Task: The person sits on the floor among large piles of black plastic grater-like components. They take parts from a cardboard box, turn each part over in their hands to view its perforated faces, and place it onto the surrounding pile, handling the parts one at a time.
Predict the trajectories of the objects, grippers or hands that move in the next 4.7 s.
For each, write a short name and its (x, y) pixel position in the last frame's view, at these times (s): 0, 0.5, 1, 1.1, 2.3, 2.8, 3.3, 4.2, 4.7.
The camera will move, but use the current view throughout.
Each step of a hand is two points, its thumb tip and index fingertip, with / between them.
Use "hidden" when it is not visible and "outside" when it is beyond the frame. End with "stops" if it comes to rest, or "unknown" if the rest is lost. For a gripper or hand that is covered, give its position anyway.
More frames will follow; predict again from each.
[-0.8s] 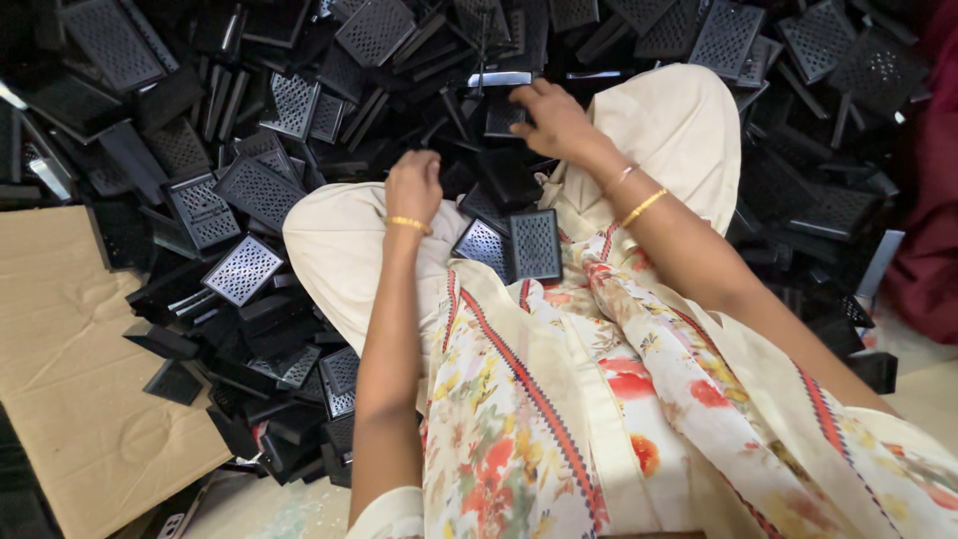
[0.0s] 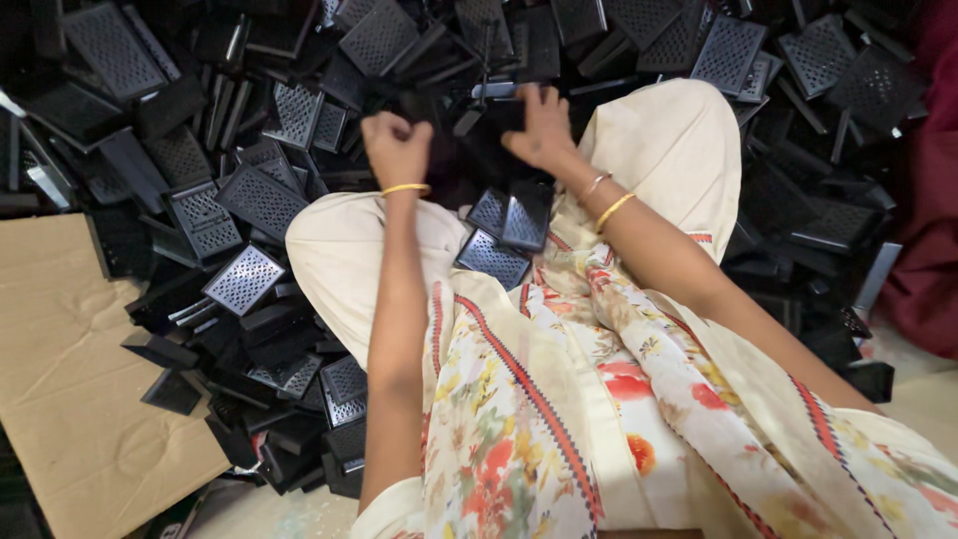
black plastic grater part: (419, 117) (347, 144) (361, 144) (376, 144) (486, 161) (493, 170) (506, 170) (530, 155) (494, 141)
black plastic grater part: (503, 120) (498, 136) (444, 152) (453, 149) (499, 155) (508, 157) (521, 160) (546, 152) (503, 146)
left hand: (422, 122)/(405, 127) (342, 142)/(330, 141) (350, 140)/(337, 120) (378, 137)/(358, 114) (502, 192)/(472, 136) (521, 208)/(488, 153) (525, 221)/(494, 161) (550, 222)/(511, 147) (468, 184)/(449, 148)
right hand: (506, 136)/(517, 90) (516, 149)/(514, 107) (467, 140)/(461, 123) (475, 129)/(466, 114) (515, 175)/(504, 91) (538, 189)/(579, 77) (538, 188)/(594, 58) (572, 121)/(612, 41) (529, 128)/(524, 104)

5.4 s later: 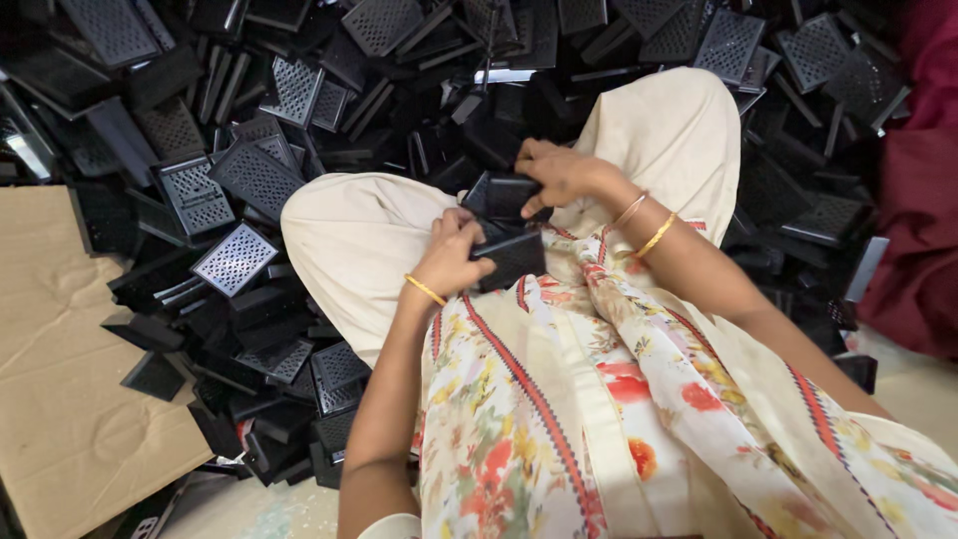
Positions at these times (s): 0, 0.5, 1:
black plastic grater part: (507, 256) (458, 210) (231, 237)
black plastic grater part: (506, 246) (455, 200) (213, 232)
black perforated plastic part: (506, 195) (486, 140) (493, 137)
left hand: (488, 265)/(479, 239) (445, 245)/(427, 216) (228, 261)/(183, 265)
right hand: (526, 210)/(520, 169) (485, 157)/(496, 120) (488, 151)/(479, 142)

